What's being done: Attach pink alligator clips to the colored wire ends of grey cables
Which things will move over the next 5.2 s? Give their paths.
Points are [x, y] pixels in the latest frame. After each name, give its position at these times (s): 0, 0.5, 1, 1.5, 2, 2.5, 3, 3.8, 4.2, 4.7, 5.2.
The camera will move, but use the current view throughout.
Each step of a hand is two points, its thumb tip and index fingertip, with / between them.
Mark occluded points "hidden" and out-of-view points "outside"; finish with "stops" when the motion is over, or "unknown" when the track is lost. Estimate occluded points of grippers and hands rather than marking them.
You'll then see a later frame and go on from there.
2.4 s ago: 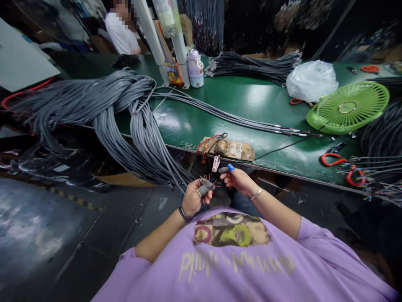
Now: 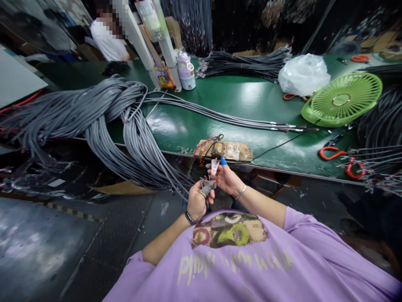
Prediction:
right hand: [221, 156]/[211, 166] [218, 161]/[215, 169] [219, 156]/[212, 165] [217, 160]/[211, 165] [218, 157]/[210, 165] [215, 174]/[211, 179] [211, 185]/[213, 185] [215, 160]/[213, 167] [215, 160]/[212, 165] [217, 172]/[215, 177] [214, 186]/[215, 186]

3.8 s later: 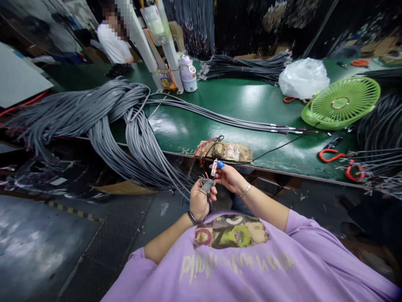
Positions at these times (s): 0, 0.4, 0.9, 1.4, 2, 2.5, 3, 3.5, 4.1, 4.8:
left hand: [211, 180]/[211, 184] [212, 179]/[212, 183] [211, 182]/[211, 187] [214, 189]/[213, 192] [210, 183]/[210, 187] [209, 180]/[209, 183] [211, 186]/[210, 190] [206, 183]/[206, 186] [209, 178]/[209, 182] [208, 182]/[207, 185]
right hand: [216, 161]/[213, 168] [216, 160]/[212, 166] [217, 173]/[215, 177] [213, 186]/[215, 186] [220, 164]/[216, 173] [219, 160]/[214, 170] [212, 178]/[218, 184] [212, 186]/[218, 190] [217, 159]/[214, 167] [223, 156]/[214, 167]

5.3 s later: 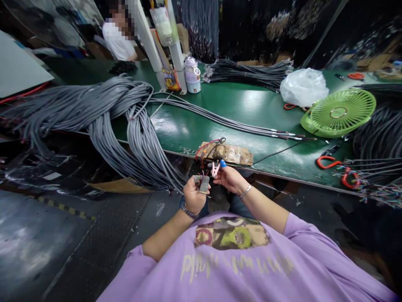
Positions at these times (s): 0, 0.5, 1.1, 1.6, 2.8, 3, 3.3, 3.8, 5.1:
bunch of grey cables with colored wire ends: [204, 180] [209, 183] [205, 185] [207, 183] [207, 189] [208, 191] [209, 192] [207, 190] [209, 183]
left hand: [207, 180]/[206, 181] [211, 182]/[211, 182] [209, 184]/[209, 186] [211, 180]/[210, 184] [212, 188]/[212, 191] [215, 191]/[212, 195] [217, 192]/[213, 197] [212, 189]/[210, 194] [214, 182]/[213, 186]
right hand: [219, 160]/[213, 169] [218, 158]/[213, 166] [220, 162]/[212, 169] [219, 159]/[212, 168] [214, 185]/[211, 184] [212, 188]/[209, 186] [211, 188]/[211, 188] [216, 178]/[220, 181] [218, 158]/[212, 166]

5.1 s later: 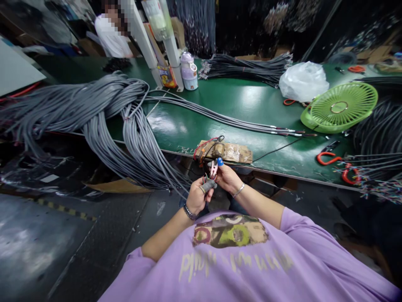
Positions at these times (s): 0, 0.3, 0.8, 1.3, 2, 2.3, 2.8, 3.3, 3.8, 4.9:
bunch of grey cables with colored wire ends: [208, 182] [208, 181] [208, 182] [206, 188] [205, 187] [206, 188] [205, 188] [205, 188] [205, 187] [208, 192]
left hand: [213, 181]/[212, 185] [213, 179]/[212, 184] [214, 181]/[212, 186] [211, 186]/[209, 189] [210, 186]/[208, 191] [210, 186]/[209, 192] [209, 186]/[209, 192] [209, 186]/[208, 191] [208, 185]/[210, 188] [217, 198]/[211, 180]
right hand: [217, 156]/[211, 165] [217, 156]/[211, 165] [221, 157]/[211, 169] [216, 183]/[214, 183] [212, 185]/[214, 185] [210, 184]/[213, 185] [210, 184]/[213, 185] [211, 184]/[214, 185] [213, 182]/[216, 184] [210, 191]/[211, 191]

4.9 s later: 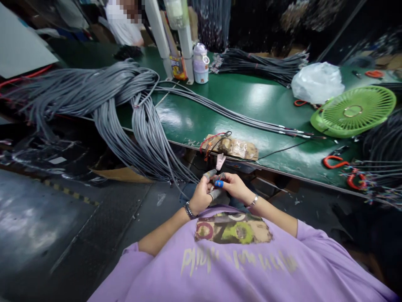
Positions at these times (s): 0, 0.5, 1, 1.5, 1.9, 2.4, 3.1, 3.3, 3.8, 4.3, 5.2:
left hand: [221, 191]/[216, 173] [223, 191]/[218, 191] [215, 181]/[215, 186] [218, 185]/[218, 191] [216, 182]/[217, 188] [219, 183]/[217, 190] [214, 181]/[214, 186] stops
right hand: [214, 184]/[215, 184] [215, 184]/[218, 183] [218, 181]/[220, 182] [215, 181]/[214, 180] [216, 179]/[218, 180] [214, 180]/[215, 180] [215, 181]/[215, 179] [215, 181]/[217, 181] [215, 180]/[215, 179] [215, 180]/[216, 181] [228, 158]/[221, 169]

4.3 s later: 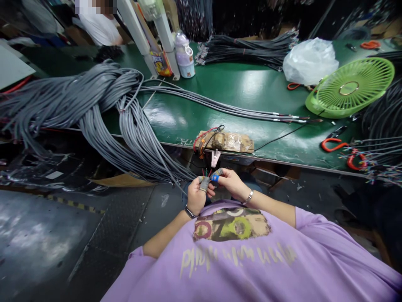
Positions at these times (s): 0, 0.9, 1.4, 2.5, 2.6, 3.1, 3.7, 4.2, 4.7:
left hand: [208, 178]/[209, 182] [209, 177]/[209, 183] [215, 173]/[214, 179] stops
right hand: [211, 178]/[213, 179] [223, 154]/[217, 165] [217, 148]/[210, 158] [221, 148]/[210, 159] stops

